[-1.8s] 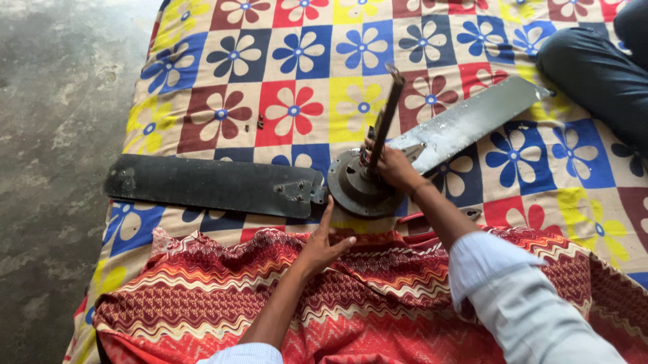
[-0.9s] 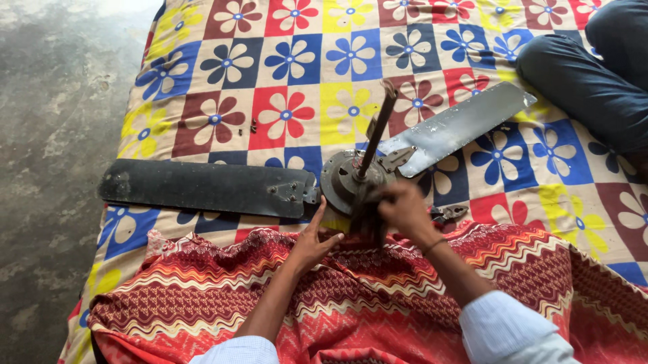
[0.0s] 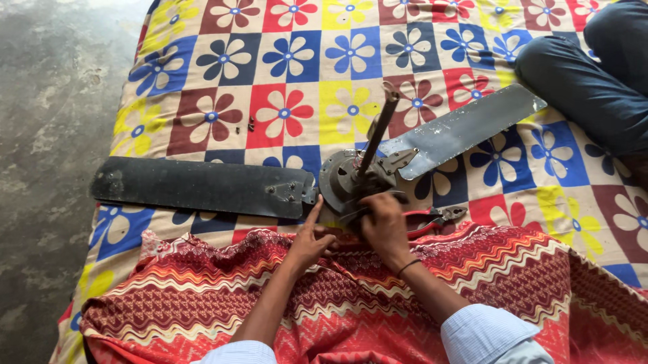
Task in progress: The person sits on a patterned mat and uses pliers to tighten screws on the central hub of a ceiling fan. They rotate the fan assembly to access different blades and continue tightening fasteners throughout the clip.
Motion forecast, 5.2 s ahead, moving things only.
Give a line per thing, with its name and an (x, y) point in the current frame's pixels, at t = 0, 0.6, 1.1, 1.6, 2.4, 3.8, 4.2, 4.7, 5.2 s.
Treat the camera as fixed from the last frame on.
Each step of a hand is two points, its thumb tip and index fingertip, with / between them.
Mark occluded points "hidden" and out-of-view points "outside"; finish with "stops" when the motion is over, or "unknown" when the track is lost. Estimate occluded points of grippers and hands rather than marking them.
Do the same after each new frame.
dark cleaning rag: (371, 196) (342, 205) (325, 184) (334, 158) (339, 215) (382, 181) (326, 207) (331, 173) (362, 158)
ceiling fan motor with downrod and one attached blade: (354, 183) (356, 178) (357, 188) (353, 188) (352, 189) (355, 188) (356, 192) (356, 194) (357, 200)
left hand: (332, 239)/(316, 196) (320, 200)/(324, 183) (318, 203)/(330, 192) (324, 160)/(336, 153) (331, 216)/(341, 206) (399, 210)/(394, 202) (334, 232)/(337, 223) (325, 177)/(333, 164) (362, 170)/(369, 161)
right hand: (368, 214)/(364, 203) (359, 191)/(360, 184) (356, 202)/(381, 169) (346, 228)/(380, 168) (361, 237)/(376, 170) (405, 193)/(407, 186) (365, 191)/(382, 169) (356, 189)/(369, 173) (374, 181)/(372, 177)

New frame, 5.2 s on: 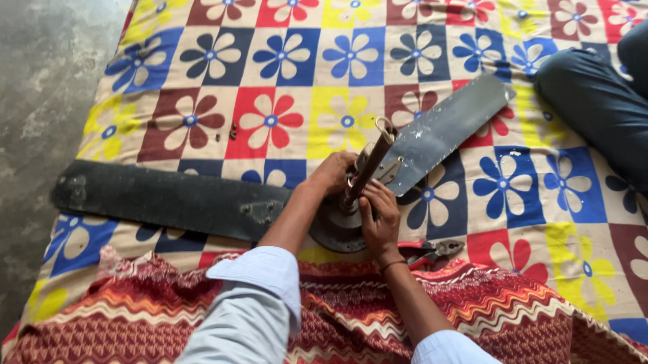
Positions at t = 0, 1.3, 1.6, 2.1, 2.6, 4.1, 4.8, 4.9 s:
dark cleaning rag: (353, 165) (316, 177) (302, 175) (312, 165) (316, 160) (391, 178) (371, 181) (366, 198)
ceiling fan motor with downrod and one attached blade: (345, 210) (341, 201) (339, 182) (342, 177) (341, 182) (347, 191) stops
left hand: (353, 178)/(361, 169) (306, 190)/(319, 172) (297, 198)/(310, 175) (301, 183)/(312, 161) (305, 175)/(318, 159) (355, 202)/(339, 181) (350, 236)/(304, 184) (346, 237)/(302, 184)
right hand: (360, 196)/(359, 190) (333, 222)/(350, 183) (336, 235)/(357, 164) (337, 231)/(362, 164) (334, 233)/(364, 166) (398, 189)/(397, 171) (379, 197)/(373, 173) (354, 229)/(345, 211)

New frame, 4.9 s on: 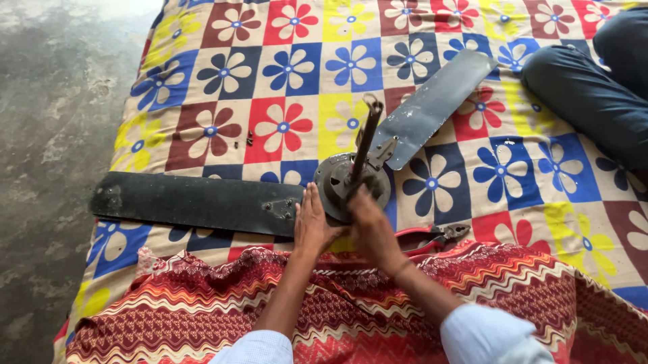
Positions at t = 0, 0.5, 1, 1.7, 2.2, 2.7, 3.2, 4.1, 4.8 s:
dark cleaning rag: (371, 189) (374, 186) (394, 189) (392, 200) (336, 221) (295, 168) (321, 191) (336, 229) (333, 224)
left hand: (353, 230)/(308, 182) (356, 245)/(315, 197) (348, 236)/(311, 198) (348, 232)/(316, 197) (314, 209)/(318, 194) (303, 177)/(294, 172) (311, 199)/(325, 179) (332, 241)/(328, 220) (344, 232)/(337, 235)
right hand: (360, 219)/(350, 202) (368, 216)/(357, 200) (385, 212)/(381, 191) (393, 214)/(391, 198) (351, 222)/(345, 204) (359, 206)/(383, 173) (354, 239)/(382, 170) (358, 227)/(381, 170) (350, 221)/(384, 171)

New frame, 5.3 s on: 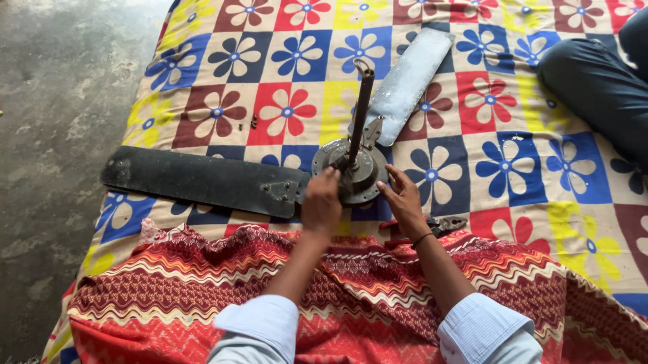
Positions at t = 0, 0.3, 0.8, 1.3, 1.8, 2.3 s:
dark cleaning rag: (342, 178) (379, 207) (366, 189) (366, 156) (383, 162) (359, 198)
left hand: (330, 181)/(335, 168) (368, 209)/(377, 200) (359, 185)/(354, 172) (357, 214)/(324, 162) (359, 216)/(323, 170) (346, 216)/(335, 167)
right hand: (379, 184)/(386, 165) (386, 182)/(384, 169) (370, 196)/(366, 175) (372, 167)/(363, 149) (386, 172)/(386, 151) (363, 202)/(369, 187)

